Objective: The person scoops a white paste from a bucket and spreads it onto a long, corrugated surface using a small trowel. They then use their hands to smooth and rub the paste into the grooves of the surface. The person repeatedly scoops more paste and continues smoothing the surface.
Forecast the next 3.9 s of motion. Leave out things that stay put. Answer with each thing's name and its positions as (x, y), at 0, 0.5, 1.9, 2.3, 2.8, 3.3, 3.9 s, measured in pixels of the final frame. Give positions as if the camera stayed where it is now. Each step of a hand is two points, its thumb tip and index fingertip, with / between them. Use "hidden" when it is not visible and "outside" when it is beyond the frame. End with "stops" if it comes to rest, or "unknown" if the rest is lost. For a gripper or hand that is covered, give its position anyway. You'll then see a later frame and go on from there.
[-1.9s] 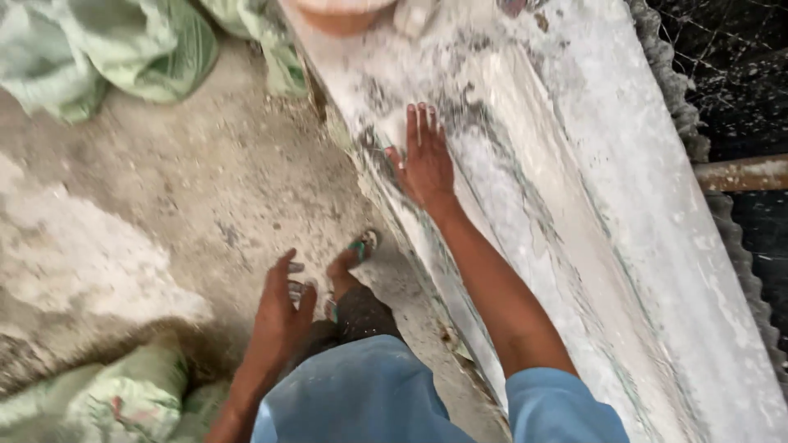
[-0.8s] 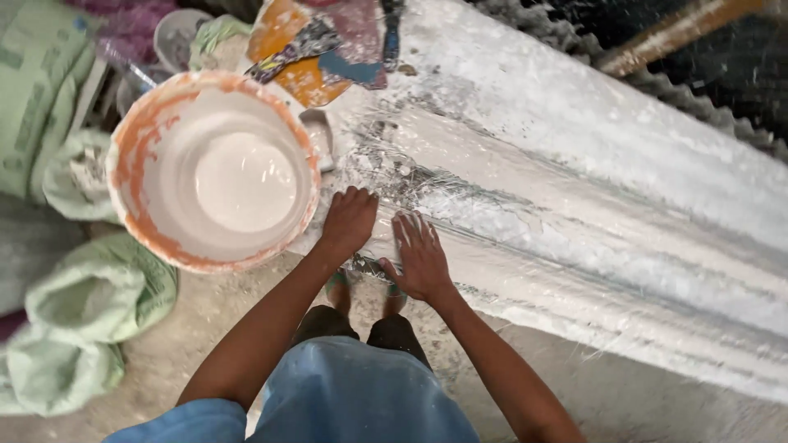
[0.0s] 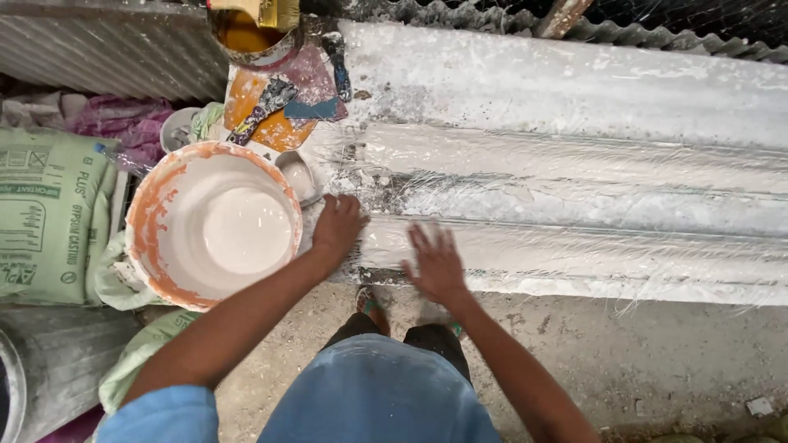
left hand: (350, 231)/(364, 220) (438, 235)/(452, 226) outside outside outside outside outside
right hand: (401, 264)/(408, 229) (542, 250)/(568, 231) outside outside outside outside outside

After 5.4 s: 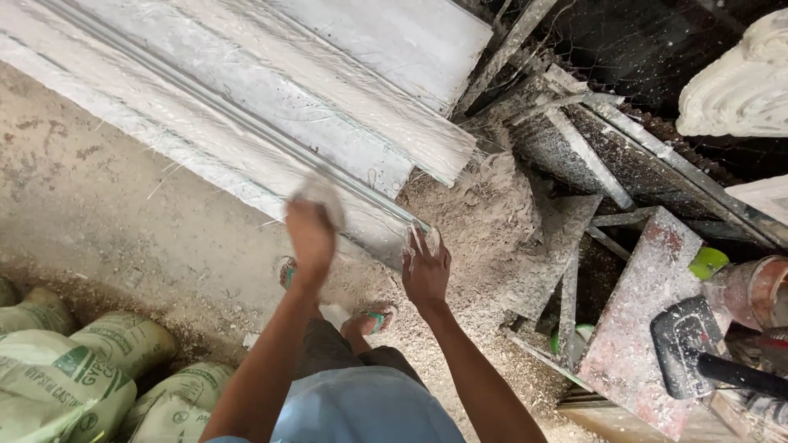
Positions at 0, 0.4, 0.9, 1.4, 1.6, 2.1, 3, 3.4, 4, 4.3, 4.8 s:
left hand: (325, 207)/(318, 204) (395, 265)/(390, 251) (374, 271)/(378, 268) (331, 255)/(338, 250) (285, 224)/(291, 224) (133, 127)/(141, 136) outside outside outside outside outside
right hand: (407, 252)/(410, 232) (410, 252)/(410, 231) (410, 260)/(414, 235) (339, 230)/(335, 197) (292, 201)/(283, 165) (136, 108)/(127, 70) outside outside outside outside outside

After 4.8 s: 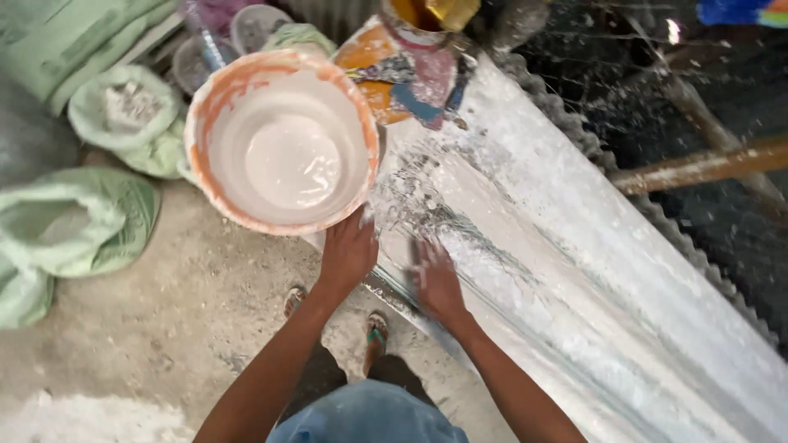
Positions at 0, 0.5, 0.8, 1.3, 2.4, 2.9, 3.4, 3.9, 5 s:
left hand: (374, 236)/(373, 223) (400, 240)/(395, 232) (499, 178)/(500, 184) (447, 163)/(445, 160) (433, 145)/(432, 146) (501, 215)/(508, 213) (616, 318)/(614, 314) (718, 416)/(715, 410) outside
right hand: (415, 268)/(415, 247) (512, 203)/(483, 216) (514, 160)/(504, 165) (485, 208)/(485, 194) (485, 222)/(510, 211) (539, 269)/(560, 268) (640, 362)/(657, 355) outside outside

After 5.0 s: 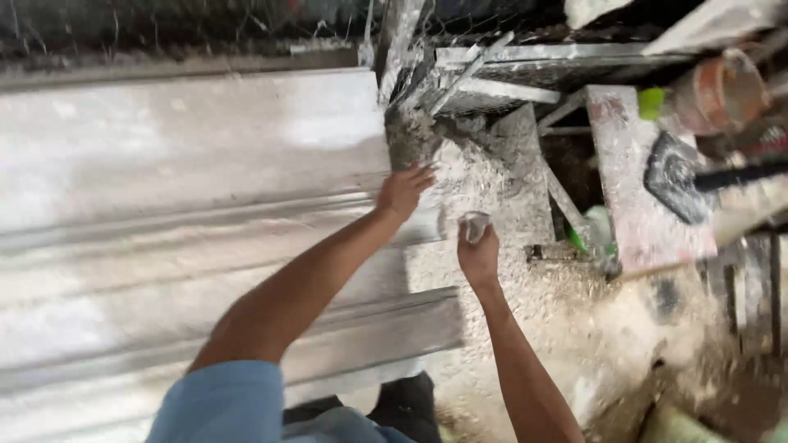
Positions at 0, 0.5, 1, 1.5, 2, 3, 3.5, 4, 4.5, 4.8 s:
small wad of plaster-soaked fibers: hidden hidden hidden hidden hidden (387, 255) (271, 270) (20, 306) outside outside
left hand: (370, 201)/(388, 170) (459, 239)/(449, 220) (436, 220)/(438, 221) (390, 229)/(379, 229) (443, 245)/(429, 235) (413, 271)/(408, 264) (290, 295)/(290, 285) (39, 324)/(55, 320) outside outside
right hand: (463, 228)/(468, 234) (450, 198)/(450, 206) (483, 219)/(476, 214) (437, 221)/(426, 203) (442, 218)/(428, 200) (416, 240)/(392, 218) (280, 266)/(249, 242) (16, 306)/outside outside outside

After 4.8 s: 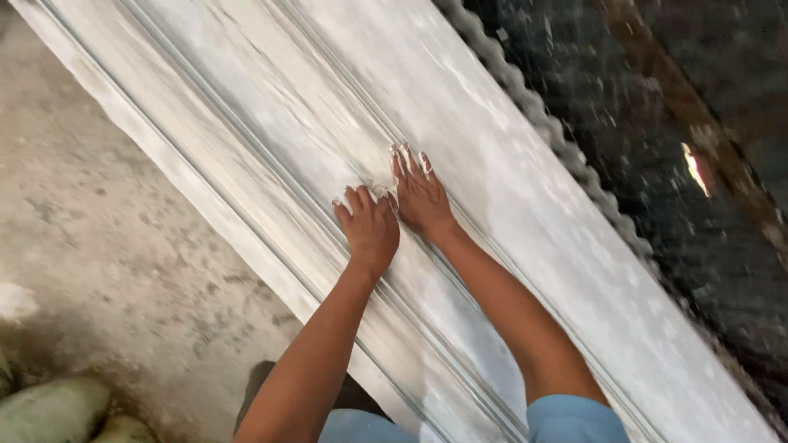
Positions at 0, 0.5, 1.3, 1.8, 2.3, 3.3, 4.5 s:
small wad of plaster-soaked fibers: (379, 193) (206, 2) hidden hidden hidden outside outside
left hand: (388, 211)/(381, 215) (211, 19)/(214, 32) outside outside (382, 160)/(393, 156) outside outside
right hand: (389, 199)/(393, 158) (219, 6)/outside outside outside (373, 182)/(392, 161) outside outside

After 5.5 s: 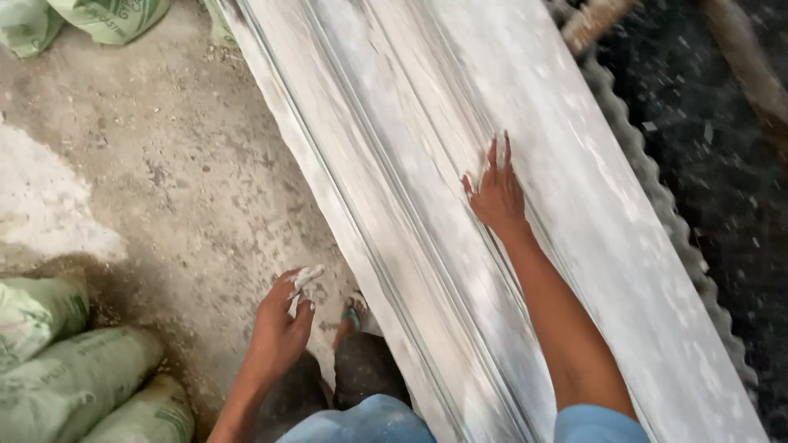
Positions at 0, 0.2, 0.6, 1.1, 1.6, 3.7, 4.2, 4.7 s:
small wad of plaster-soaked fibers: (304, 279) (262, 176) (206, 0) outside outside hidden hidden hidden
left hand: (302, 302)/(316, 276) (262, 194)/(280, 172) (201, 7)/outside outside outside unknown
right hand: (464, 178)/(496, 139) (414, 82)/(440, 39) outside outside outside outside outside outside

